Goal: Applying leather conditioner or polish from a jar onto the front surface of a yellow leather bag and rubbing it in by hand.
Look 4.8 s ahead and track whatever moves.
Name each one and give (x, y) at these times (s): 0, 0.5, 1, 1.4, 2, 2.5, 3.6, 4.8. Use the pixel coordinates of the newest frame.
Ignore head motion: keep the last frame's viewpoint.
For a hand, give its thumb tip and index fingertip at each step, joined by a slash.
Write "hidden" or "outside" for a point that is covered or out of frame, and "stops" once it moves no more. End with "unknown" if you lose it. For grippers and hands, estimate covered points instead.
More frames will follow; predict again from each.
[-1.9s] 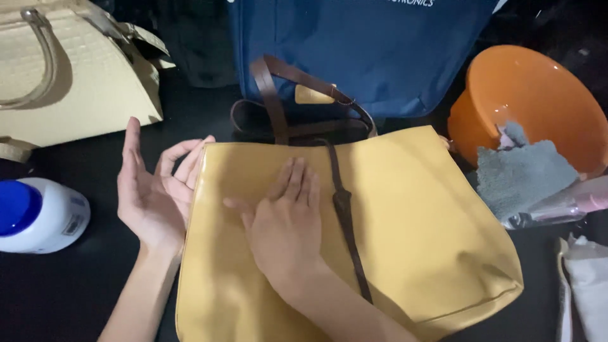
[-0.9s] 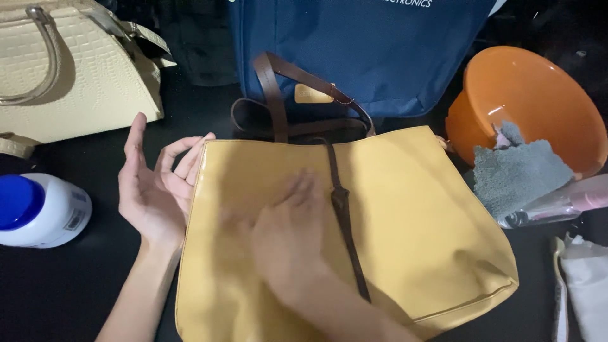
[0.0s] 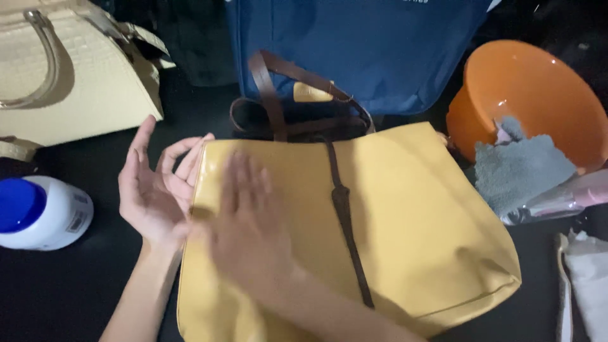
left hand: (134, 154)/(151, 118) (135, 153)/(163, 122) (137, 150)/(168, 125) (152, 146)/(201, 139) (153, 145)/(210, 141) (154, 145)/(210, 142) (154, 144)/(212, 138) (148, 145)/(209, 140)
right hand: (191, 224)/(217, 159) (195, 219)/(198, 181) (195, 223)/(221, 173) (192, 232)/(210, 184) (184, 230)/(215, 173) (182, 226)/(209, 170) (186, 232)/(210, 174) (197, 207)/(214, 160)

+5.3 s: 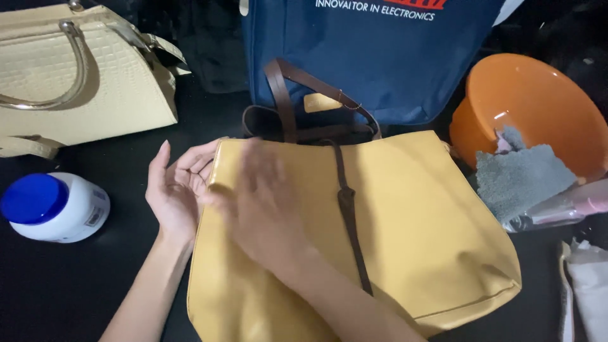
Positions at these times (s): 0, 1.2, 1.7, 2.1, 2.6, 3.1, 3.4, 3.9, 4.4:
yellow leather bag with brown straps: (345, 237) (337, 242) (334, 246) (316, 233) (283, 126) (284, 121) (285, 121) (300, 94) (308, 108)
left hand: (169, 146)/(221, 143) (210, 160)/(211, 152) (233, 244)/(233, 246) (207, 280)/(205, 233) (175, 155)/(148, 106) (176, 141)/(150, 122) (179, 139)/(146, 132) (192, 120)/(149, 117) (200, 134)/(172, 131)
right hand: (209, 205)/(246, 156) (275, 217)/(289, 172) (550, 234)/(502, 184) outside (606, 217)/(568, 162) (604, 232)/(564, 179) outside/(571, 182) (586, 234)/(557, 182) (507, 222)/(489, 183)

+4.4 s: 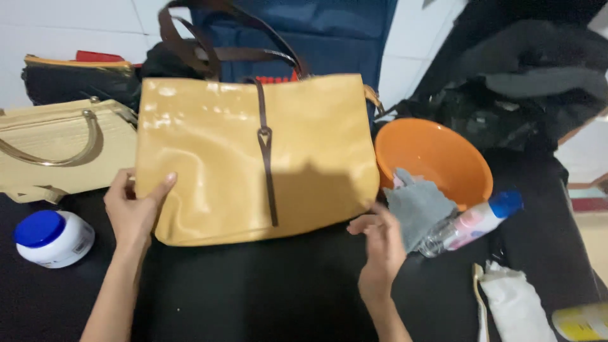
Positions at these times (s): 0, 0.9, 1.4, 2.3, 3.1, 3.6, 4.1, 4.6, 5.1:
yellow leather bag with brown straps: (257, 159) (268, 177) (270, 178) (272, 177) (275, 176) (276, 175) (272, 177) (277, 177) (271, 176)
left hand: (172, 178)/(151, 176) (181, 188)/(166, 157) (182, 186)/(165, 157) (183, 184)/(163, 155) (185, 190)/(166, 158) (177, 187)/(167, 162) (182, 187)/(166, 157) (184, 195)/(170, 162) (184, 186)/(166, 157)
right hand: (374, 227)/(368, 202) (200, 146)/(227, 135) (205, 128)/(253, 113) (190, 167)/(236, 137) (179, 170)/(195, 136) (159, 178)/(204, 138) (161, 165)/(202, 121) (131, 161)/(165, 113) (185, 148)/(224, 108)

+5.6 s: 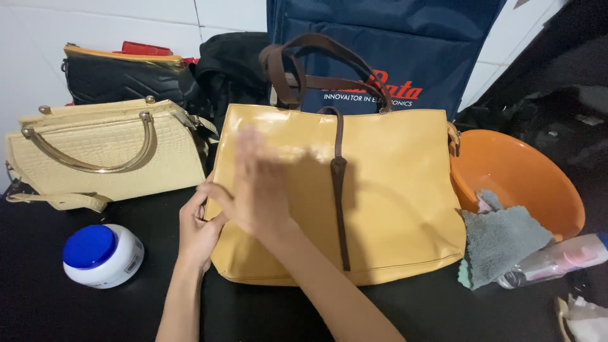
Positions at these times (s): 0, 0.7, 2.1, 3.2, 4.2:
left hand: (236, 202)/(215, 169) (240, 200)/(217, 164) (233, 204)/(218, 174) (228, 203)/(219, 177) (158, 191)/(219, 163)
right hand: (208, 179)/(247, 132) (237, 166)/(279, 126) (204, 174)/(240, 125) (208, 187)/(236, 146) (225, 195)/(233, 155)

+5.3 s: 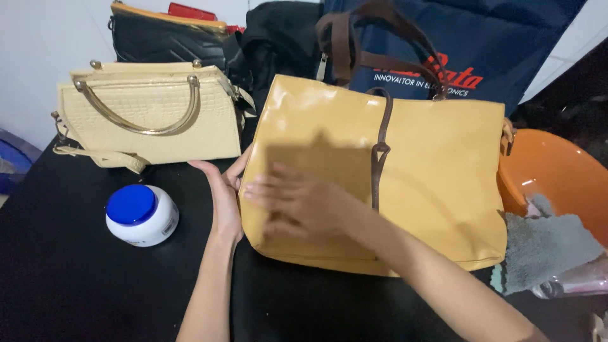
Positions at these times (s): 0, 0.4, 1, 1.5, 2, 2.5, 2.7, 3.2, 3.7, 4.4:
right hand: (263, 217)/(253, 184) (268, 208)/(267, 189) (286, 191)/(285, 158) (265, 130)/(273, 88) (272, 179)/(273, 152) (298, 167)/(299, 131) (279, 180)/(292, 141) (275, 163)/(300, 126) (311, 173)/(322, 124) (298, 189)/(301, 161)

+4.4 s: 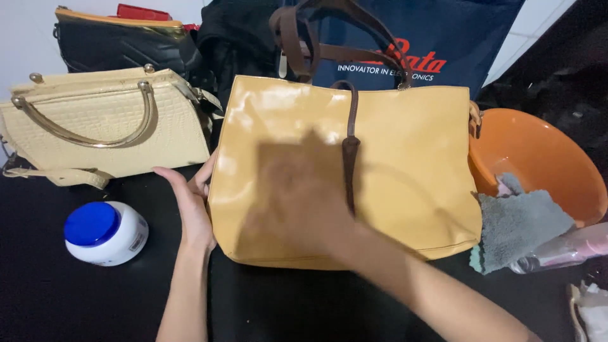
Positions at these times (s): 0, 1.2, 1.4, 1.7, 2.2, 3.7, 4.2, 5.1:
right hand: (269, 193)/(270, 164) (297, 143)/(287, 109) (297, 145)/(304, 106) (273, 191)/(280, 147) (276, 191)/(299, 146) (246, 193)/(269, 148) (242, 154)/(268, 109) (271, 148)/(316, 107)

